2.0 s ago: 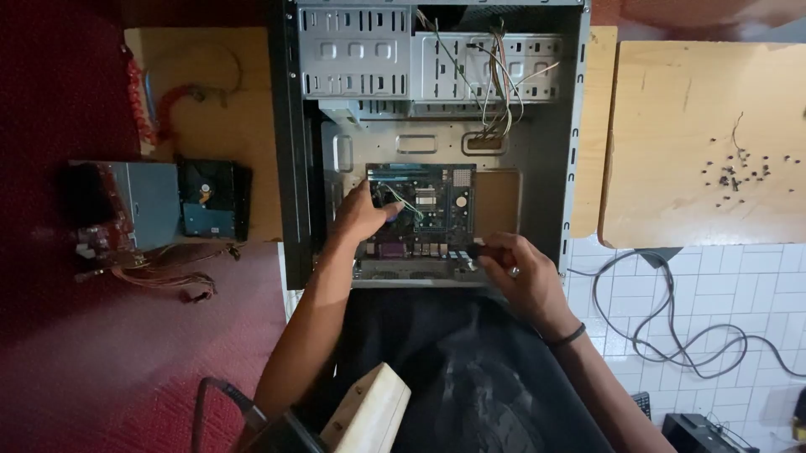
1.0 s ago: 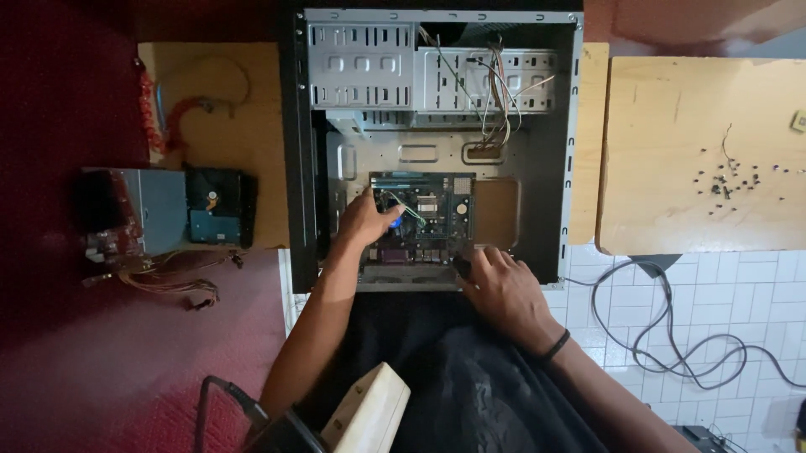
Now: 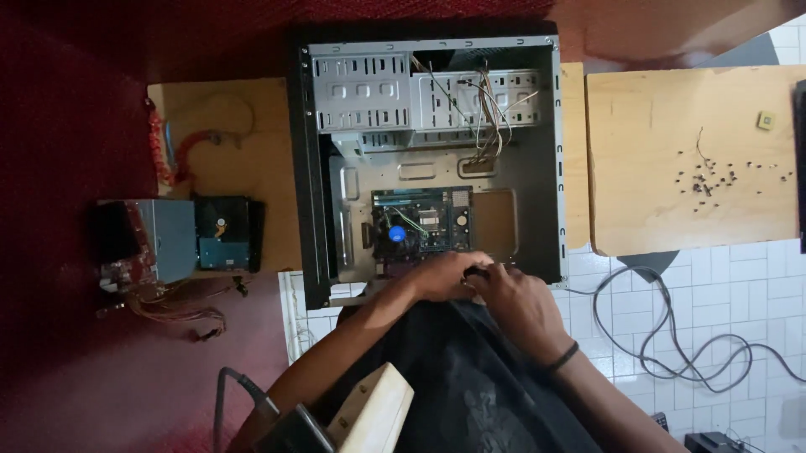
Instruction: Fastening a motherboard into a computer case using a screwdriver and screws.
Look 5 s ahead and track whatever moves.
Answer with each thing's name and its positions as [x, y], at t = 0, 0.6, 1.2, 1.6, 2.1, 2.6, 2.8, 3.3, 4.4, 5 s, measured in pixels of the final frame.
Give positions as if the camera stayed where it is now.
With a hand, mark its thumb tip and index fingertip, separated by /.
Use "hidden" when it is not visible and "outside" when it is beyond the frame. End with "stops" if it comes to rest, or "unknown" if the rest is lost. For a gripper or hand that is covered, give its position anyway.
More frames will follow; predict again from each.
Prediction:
right hand: [481, 295]/[483, 282] [484, 294]/[497, 300] [488, 298]/[490, 298] [493, 289]/[493, 284] [496, 295]/[500, 290] [490, 303]/[495, 296] [497, 306]/[504, 305] [503, 299]/[508, 301] [504, 303]/[502, 298] [496, 304]/[507, 304]

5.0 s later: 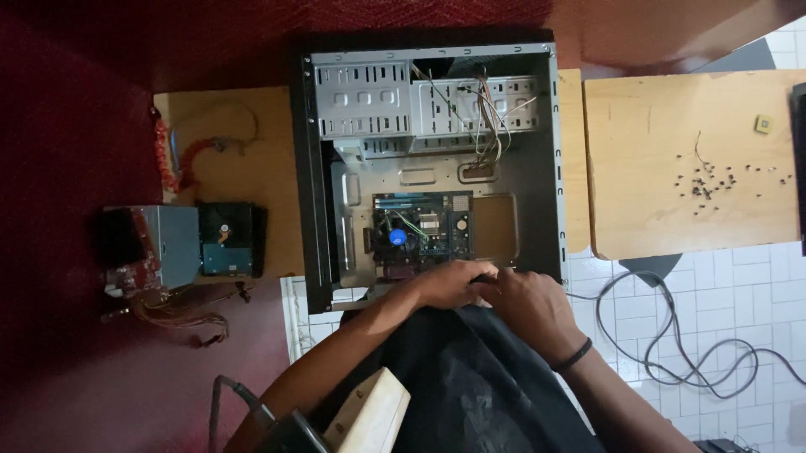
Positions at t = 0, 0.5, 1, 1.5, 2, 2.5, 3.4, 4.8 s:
dark-handled screwdriver: [482, 279] [472, 264] [475, 273] [474, 270] [478, 266] [477, 273] [466, 274] [473, 268]
left hand: [494, 295]/[497, 283] [464, 281]/[483, 254] [408, 208]/[391, 201] [400, 199]/[391, 194] [402, 203]/[392, 198] [402, 201]/[391, 196] [403, 202]/[393, 197] [406, 198]/[393, 191]
right hand: [496, 306]/[507, 306] [489, 289]/[492, 282] [475, 285]/[488, 276] [488, 293]/[491, 280] [487, 274]/[486, 262] [483, 286]/[479, 266] [459, 291]/[470, 273] [471, 281]/[480, 269]

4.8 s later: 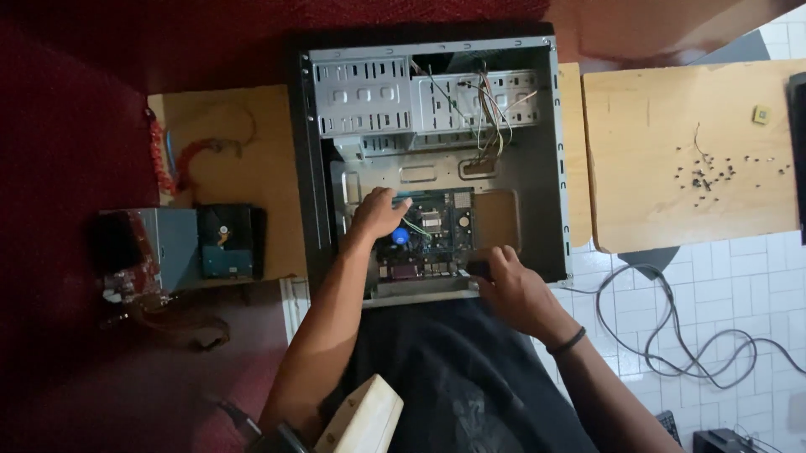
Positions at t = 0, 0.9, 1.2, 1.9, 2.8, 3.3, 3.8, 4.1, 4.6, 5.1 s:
dark-handled screwdriver: [477, 268] [473, 268] [471, 270] [475, 274] [472, 249] [484, 250] [524, 248] [548, 249] [570, 232] [531, 201]
left hand: [406, 199]/[392, 192] [401, 203]/[390, 197] [403, 203]/[390, 195] [407, 208]/[393, 200] [477, 259]/[484, 256] [401, 197]/[381, 182] [398, 192]/[378, 191] [390, 195]/[377, 193] [380, 194]/[373, 194] [378, 192]/[370, 189]
right hand: [476, 281]/[485, 268] [468, 282]/[480, 270] [465, 286]/[471, 263] [477, 293]/[467, 268] [476, 269]/[490, 264] [480, 260]/[500, 259] [549, 249]/[549, 240] [599, 243]/[591, 238] [643, 230]/[630, 222] [574, 195]/[572, 187]

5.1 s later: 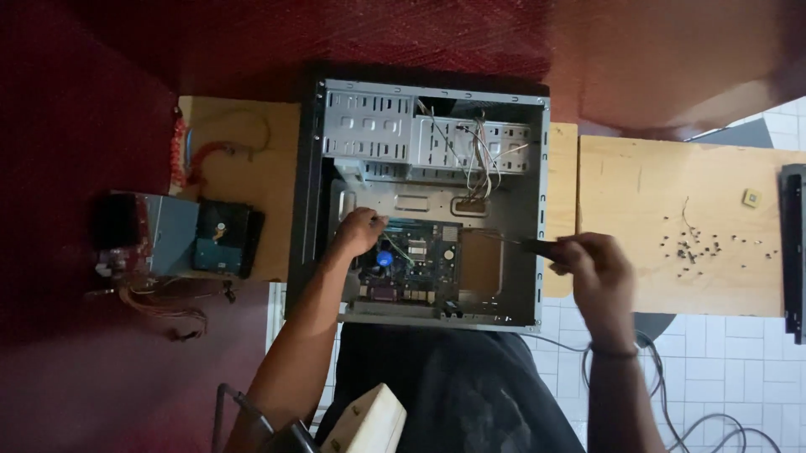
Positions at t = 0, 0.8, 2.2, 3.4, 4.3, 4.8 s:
dark-handled screwdriver: [531, 247] [473, 218] [526, 255] [474, 226] [471, 221] [464, 215]
left hand: [384, 220]/[377, 215] [386, 214]/[380, 215] [407, 214]/[421, 225] [388, 230]/[373, 220] stops
right hand: [572, 246]/[571, 238] [489, 218]/[497, 211] [580, 265]/[580, 250] [489, 231]/[497, 221] [484, 226]/[494, 214] [462, 217]/[467, 203]

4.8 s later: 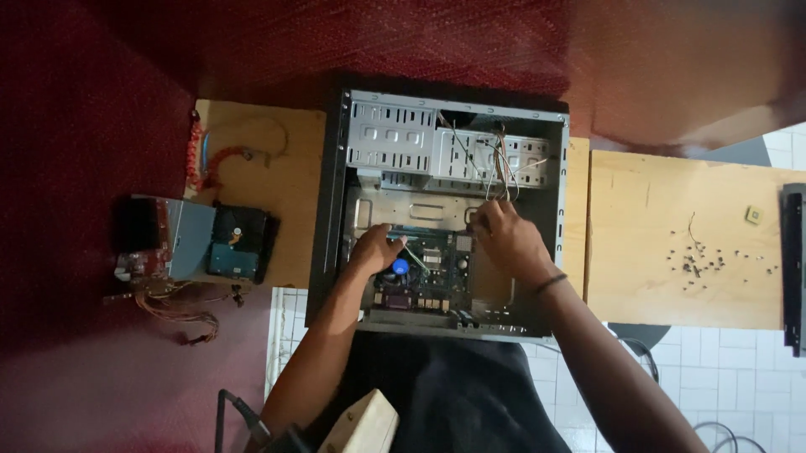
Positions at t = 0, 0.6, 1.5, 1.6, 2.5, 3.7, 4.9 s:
dark-handled screwdriver: [479, 226] [468, 224] hidden hidden [453, 217] stops
left hand: [401, 239]/[385, 226] [410, 241]/[394, 218] [446, 226]/[453, 219] [442, 226]/[445, 229] [458, 224]/[449, 206] [456, 220]/[454, 210] [469, 221]/[456, 211]
right hand: [477, 229]/[482, 215] [462, 227]/[483, 218] [456, 218]/[452, 202] [453, 217]/[450, 210] [451, 217]/[477, 217] [441, 220]/[477, 215] [467, 209]/[468, 220]

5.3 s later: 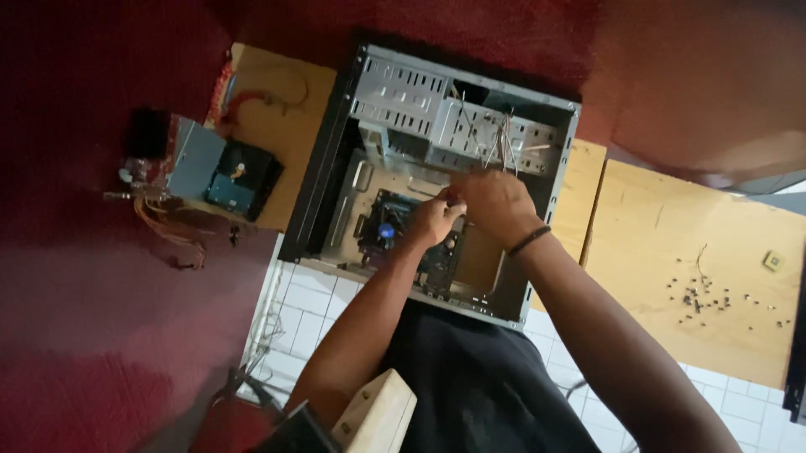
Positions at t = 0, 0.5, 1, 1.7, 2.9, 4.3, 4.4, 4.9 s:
dark-handled screwdriver: [452, 199] [460, 198] [461, 197] [453, 196] [688, 388] [608, 402] [606, 403] [612, 416]
left hand: [463, 207]/[456, 197] [468, 205]/[465, 191] [469, 204]/[465, 200] [455, 204]/[451, 189] [401, 230]/[368, 215] [365, 213]/[363, 214] [365, 211]/[365, 214] [368, 210]/[360, 208]
right hand: [465, 186]/[465, 189] [482, 189]/[482, 201] [473, 193]/[482, 200] [470, 184]/[473, 188] [754, 342]/[742, 343] [625, 343]/[606, 356] [620, 345]/[603, 357] [622, 357]/[604, 372]

